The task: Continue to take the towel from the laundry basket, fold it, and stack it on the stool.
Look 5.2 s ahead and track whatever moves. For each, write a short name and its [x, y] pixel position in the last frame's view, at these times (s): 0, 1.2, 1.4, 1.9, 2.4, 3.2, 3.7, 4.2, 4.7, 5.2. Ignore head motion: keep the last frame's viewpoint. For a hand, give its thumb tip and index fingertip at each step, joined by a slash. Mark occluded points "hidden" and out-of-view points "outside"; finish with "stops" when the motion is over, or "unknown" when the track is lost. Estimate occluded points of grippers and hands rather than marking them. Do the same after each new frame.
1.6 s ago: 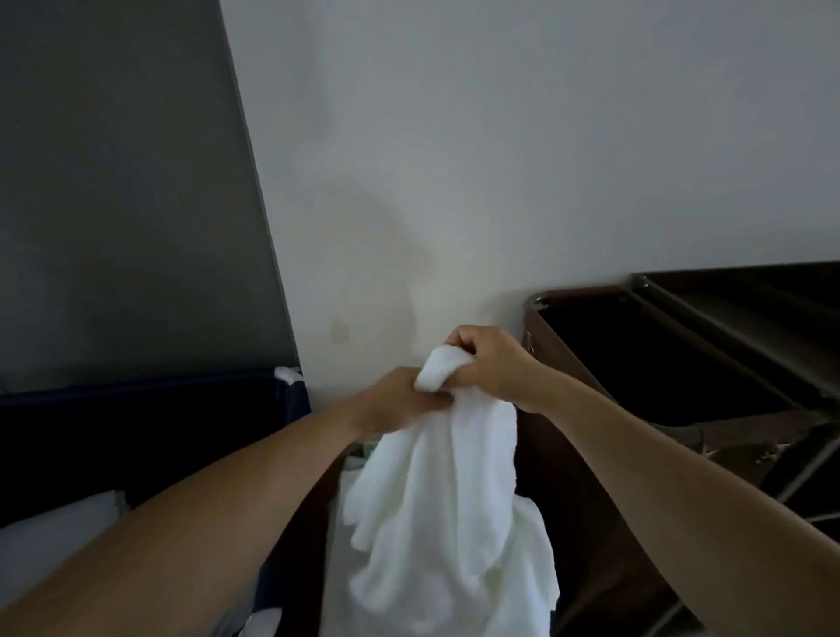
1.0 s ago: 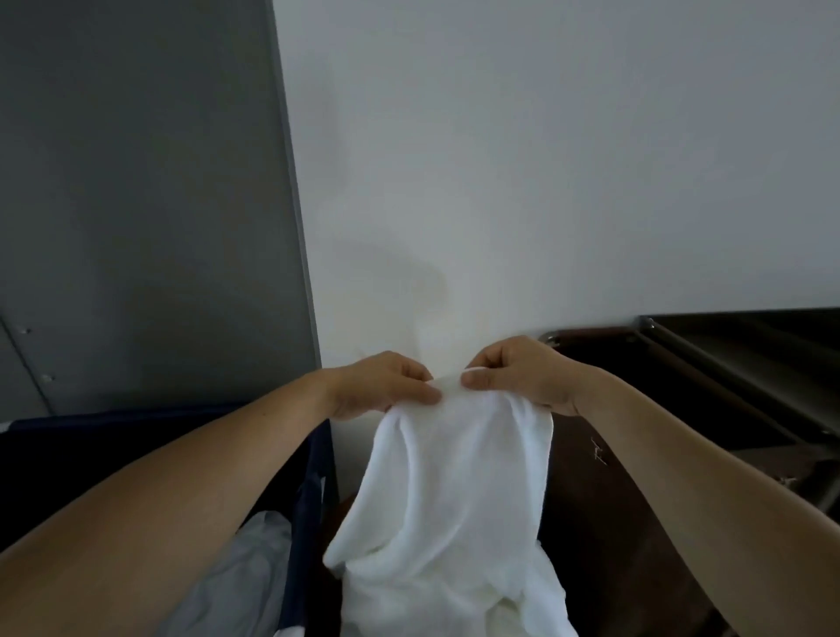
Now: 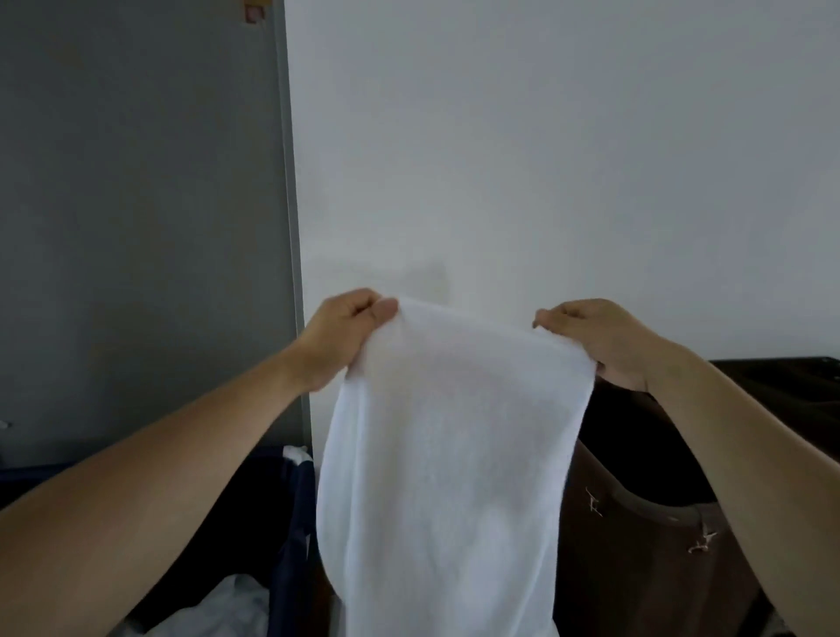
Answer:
white towel: [449, 466] [489, 428] [476, 482] [519, 446] [473, 457] [459, 463] [489, 421] [453, 477] [508, 437] [507, 460]
left hand: [396, 303]/[394, 325] [448, 211]/[451, 234] [465, 297]/[469, 312] [452, 425]/[446, 445] [487, 272]/[471, 302] [438, 365]/[436, 381] [396, 259]/[407, 290] [469, 363]/[452, 378] [355, 405]/[341, 421] [324, 430]/[316, 441]
right hand: [532, 314]/[531, 336] [643, 245]/[635, 263] [524, 312]/[522, 327] [567, 210]/[563, 233] [522, 280]/[509, 291] [473, 285]/[473, 306] [583, 221]/[584, 243] [489, 317]/[491, 338] [634, 235]/[638, 258] [656, 281]/[663, 300]

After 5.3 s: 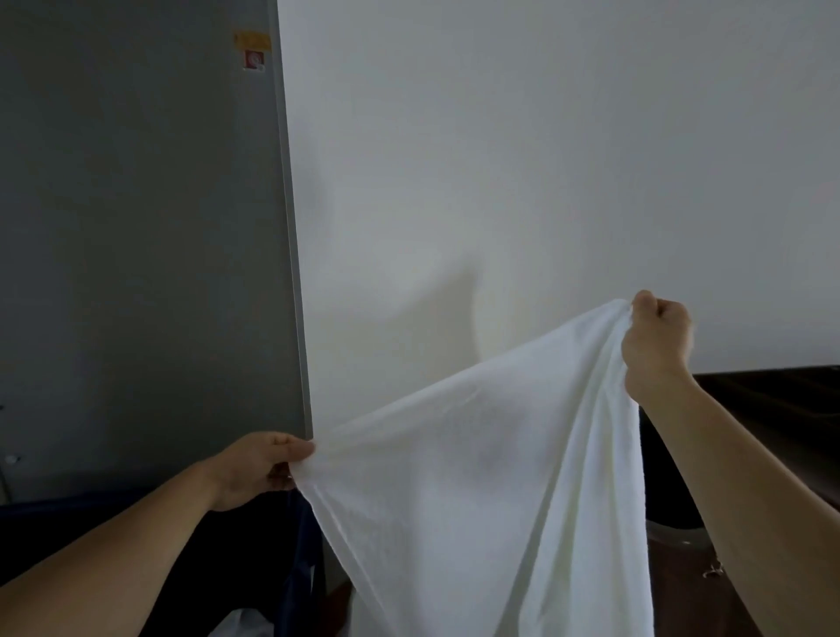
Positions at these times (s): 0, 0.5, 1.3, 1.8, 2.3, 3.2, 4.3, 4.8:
white towel: [505, 486] [473, 522] [453, 531] [471, 379] [467, 399] [469, 483] [432, 495] [425, 505]
left hand: [312, 449]/[315, 462] [442, 367]/[440, 382] [445, 389]/[458, 384] [450, 178]/[460, 176] [457, 242]/[464, 239] [441, 357]/[448, 366] [418, 280]/[417, 282] [417, 302]/[415, 302]
right hand: [644, 302]/[654, 323] [475, 354]/[481, 363] [477, 399]/[468, 373] [487, 219]/[510, 228] [498, 286]/[512, 265] [472, 374]/[481, 393] [492, 492]/[512, 518] [502, 521]/[518, 539]

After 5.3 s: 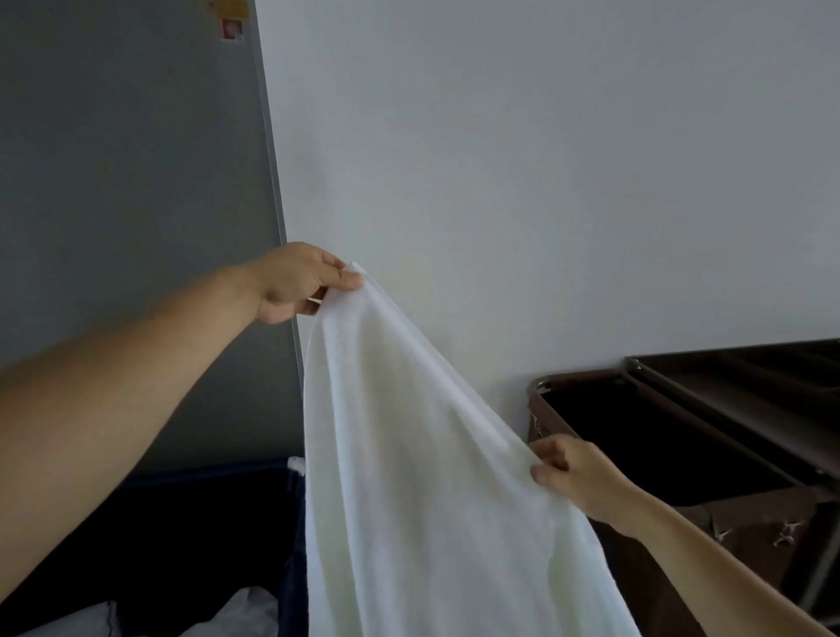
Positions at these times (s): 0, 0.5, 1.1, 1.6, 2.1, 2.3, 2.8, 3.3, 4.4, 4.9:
white towel: [427, 486] [438, 495] [449, 522] [438, 482] [432, 495] [435, 494] [435, 491] [451, 490] [446, 539] [448, 528]
left hand: [361, 285]/[362, 287] [333, 322]/[320, 315] [465, 399]/[454, 400] [417, 295]/[397, 317] [352, 318]/[328, 342] [347, 319]/[328, 343] [329, 322]/[314, 347] [341, 335]/[324, 355] [451, 387]/[447, 371] [441, 385]/[452, 387]
right hand: [533, 472]/[530, 464] [532, 394]/[531, 412] [455, 377]/[457, 382] [492, 422]/[494, 430] [574, 443]/[580, 458] [575, 418]/[585, 422] [564, 424]/[566, 441] [609, 396]/[595, 384] [465, 402]/[458, 402] [474, 391]/[478, 397]

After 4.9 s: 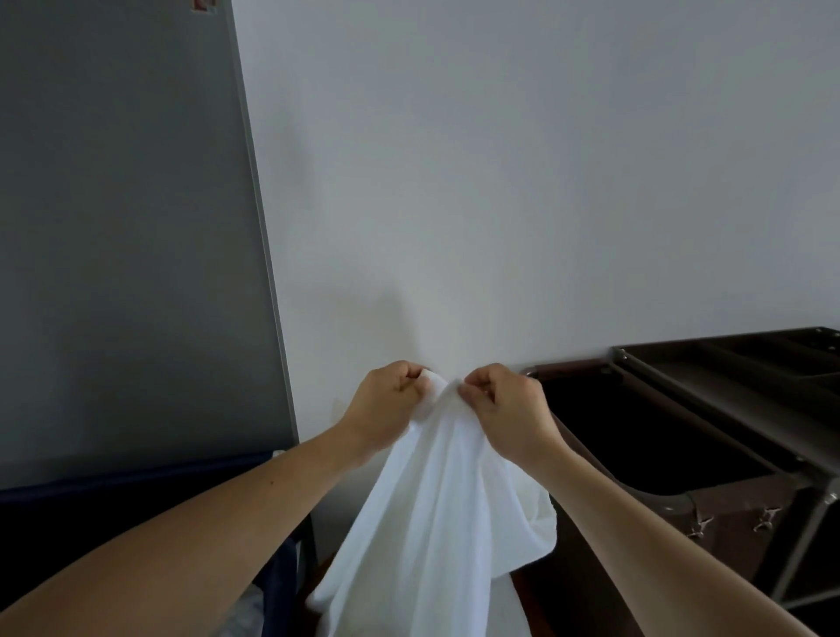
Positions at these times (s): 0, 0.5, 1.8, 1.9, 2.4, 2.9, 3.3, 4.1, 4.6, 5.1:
white towel: [433, 525] [434, 532] [410, 477] [405, 462] [385, 469] [392, 478] [386, 465] [393, 470] [386, 465] [396, 365]
left hand: [426, 379]/[438, 380] [446, 389]/[445, 394] [385, 298]/[388, 307] [386, 277]/[387, 285] [306, 292]/[307, 297] [331, 300]/[333, 304] [345, 295]/[348, 301] [366, 300]/[373, 303] [328, 296]/[332, 300] [231, 183]/[241, 196]
right hand: [460, 384]/[463, 391] [448, 389]/[452, 393] [496, 418]/[478, 420] [493, 445]/[470, 452] [509, 454]/[524, 462] [511, 487]/[510, 458] [527, 477]/[510, 470] [518, 505]/[515, 498] [513, 497]/[505, 488] [534, 241]/[560, 240]

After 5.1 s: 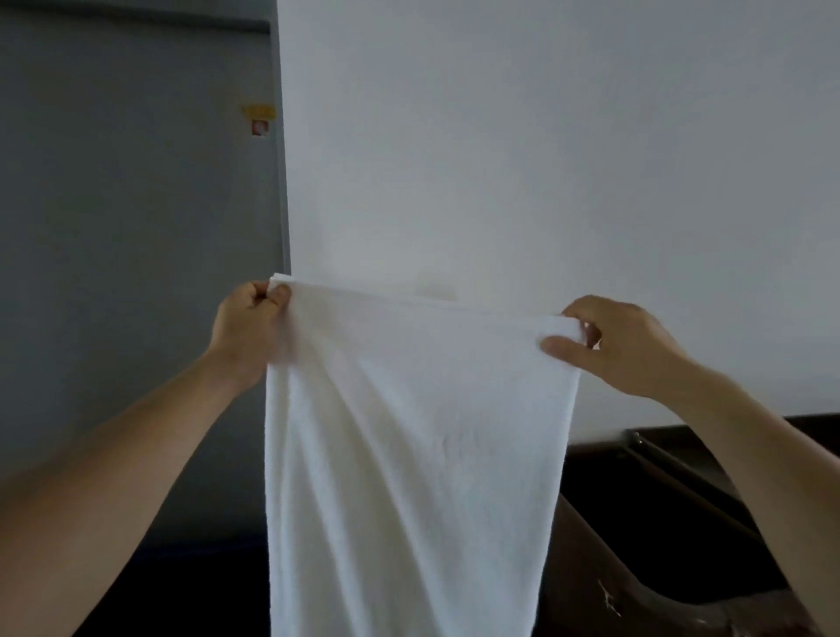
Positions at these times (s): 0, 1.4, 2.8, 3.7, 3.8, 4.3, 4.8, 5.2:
white towel: [413, 453] [429, 515] outside outside outside outside outside outside
left hand: [278, 284]/[284, 293] [301, 314]/[300, 321] outside outside outside outside outside outside
right hand: [541, 343]/[564, 342] [545, 321]/[546, 327] outside outside outside outside outside outside

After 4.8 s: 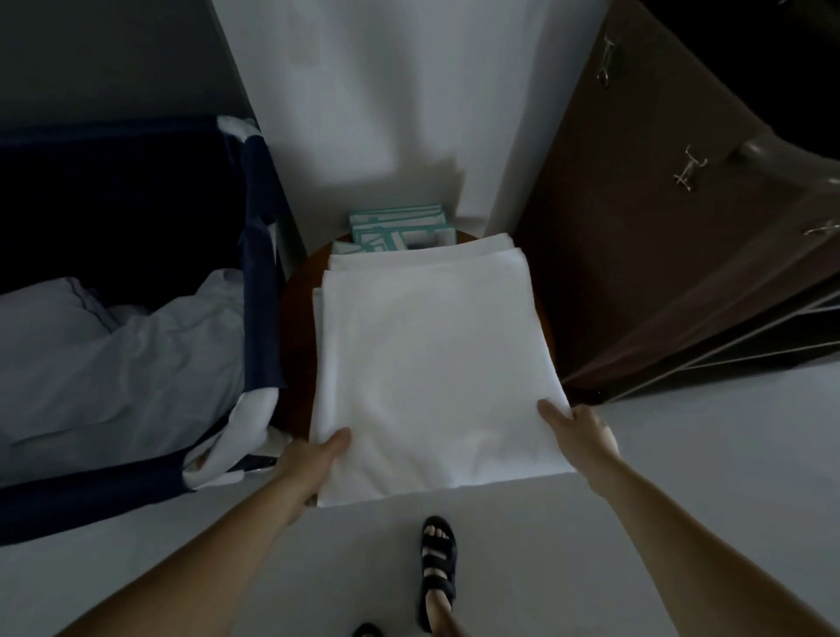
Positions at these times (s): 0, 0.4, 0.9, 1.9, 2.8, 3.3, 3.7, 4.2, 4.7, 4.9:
white towel: [436, 378] [441, 378] [442, 360] [441, 349] [433, 330] [433, 330] [433, 330] hidden hidden hidden
white towel: [151, 381] [151, 381] [151, 381] [151, 381] [151, 381] [151, 381] [151, 381] [151, 381] [159, 367] [108, 346]
left hand: [350, 429]/[328, 442] [363, 405]/[347, 424] [370, 345]/[365, 320] [338, 368]/[326, 374] [421, 375]/[399, 335] [197, 307]/[161, 265] outside [92, 379]/[85, 359] [125, 385]/[123, 357] [95, 390]/[102, 339]
right hand: [543, 404]/[562, 425] [524, 371]/[530, 389] [505, 322]/[510, 283] [545, 327]/[557, 345] [469, 363]/[485, 324] [297, 293]/[306, 242] [92, 307]/[104, 254] [147, 409]/[196, 366] [177, 411]/[194, 398] [147, 376]/[168, 373]

